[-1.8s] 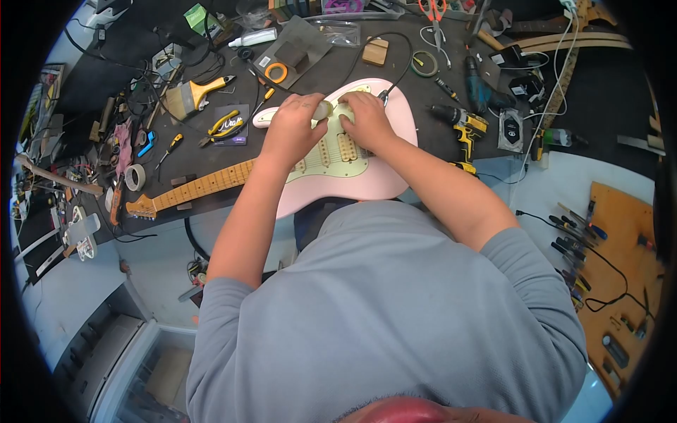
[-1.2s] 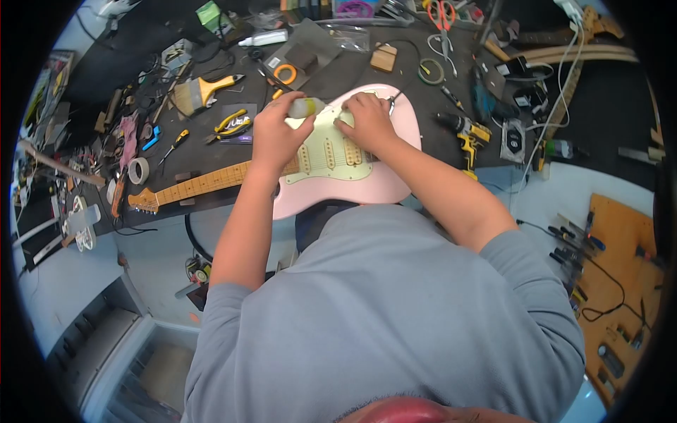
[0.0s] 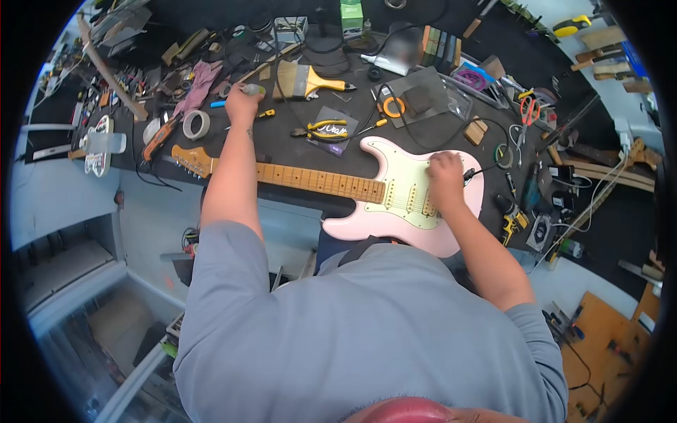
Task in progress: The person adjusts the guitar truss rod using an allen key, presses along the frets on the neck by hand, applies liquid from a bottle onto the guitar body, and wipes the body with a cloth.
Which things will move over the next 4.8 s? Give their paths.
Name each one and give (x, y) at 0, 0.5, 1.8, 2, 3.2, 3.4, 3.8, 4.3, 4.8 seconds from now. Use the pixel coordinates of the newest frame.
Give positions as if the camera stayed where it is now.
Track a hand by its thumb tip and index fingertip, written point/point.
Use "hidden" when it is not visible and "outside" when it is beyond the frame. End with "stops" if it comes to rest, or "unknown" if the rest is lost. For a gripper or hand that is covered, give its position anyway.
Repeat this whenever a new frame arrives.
small white wiping cloth: hidden hidden hidden hidden (458, 157) (441, 161) stops
left hand: (261, 95)/(245, 87) (298, 102)/(297, 89) (419, 163)/(424, 157) (441, 162)/(443, 158) (442, 160)/(445, 155) (432, 172)/(438, 168) (414, 190)/(423, 172) (400, 194)/(407, 177) (399, 193)/(404, 178)
right hand: (433, 171)/(432, 164) (443, 166)/(443, 159) (436, 169)/(441, 163) (449, 168)/(456, 162) (463, 166)/(463, 158) (447, 168)/(447, 163) (437, 169)/(436, 165) (437, 170)/(437, 165) (442, 164)/(443, 162)

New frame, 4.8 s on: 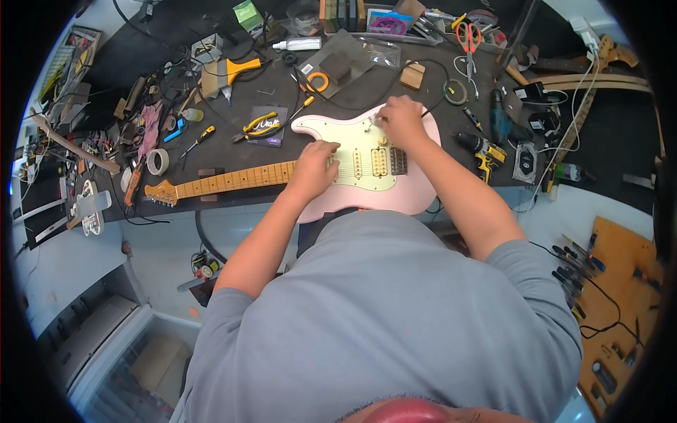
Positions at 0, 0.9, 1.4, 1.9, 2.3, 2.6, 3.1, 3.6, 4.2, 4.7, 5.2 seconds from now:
small white wiping cloth: (374, 119) (364, 121) (361, 121) (377, 104) (391, 91) (366, 126) (363, 125) (309, 118) (236, 113) stops
left hand: (336, 163)/(337, 146) (339, 169)/(339, 155) (326, 181)/(324, 167) (324, 191)/(324, 177) (326, 185)/(325, 173) (344, 189)/(343, 177) (331, 197)/(329, 184) (267, 123)/(256, 118) (274, 199)/(257, 183) (282, 221)/(274, 213) (311, 274)/(309, 274)
right hand: (378, 120)/(379, 118) (372, 124)/(368, 121) (364, 123)/(360, 123) (327, 137)/(325, 138) (385, 97)/(388, 93) (375, 128)/(372, 126) (361, 136)/(362, 134) (376, 117)/(387, 113) (381, 125)/(376, 123) (373, 130)/(371, 128) (370, 126)/(378, 124)

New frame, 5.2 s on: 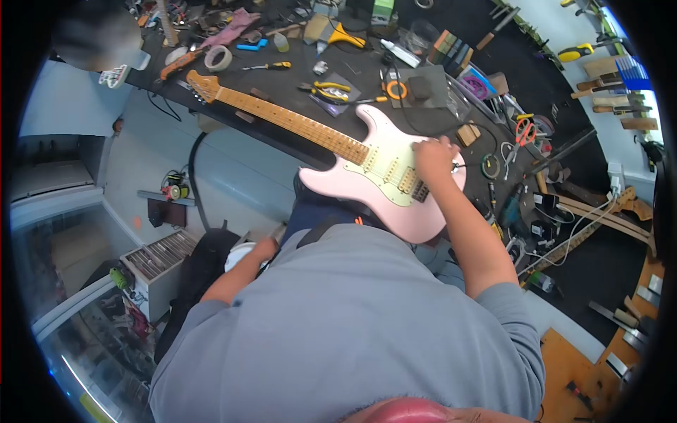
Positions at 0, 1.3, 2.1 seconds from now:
left hand: (279, 247)/(275, 247) (231, 251)/(228, 250) (221, 241)/(219, 239)

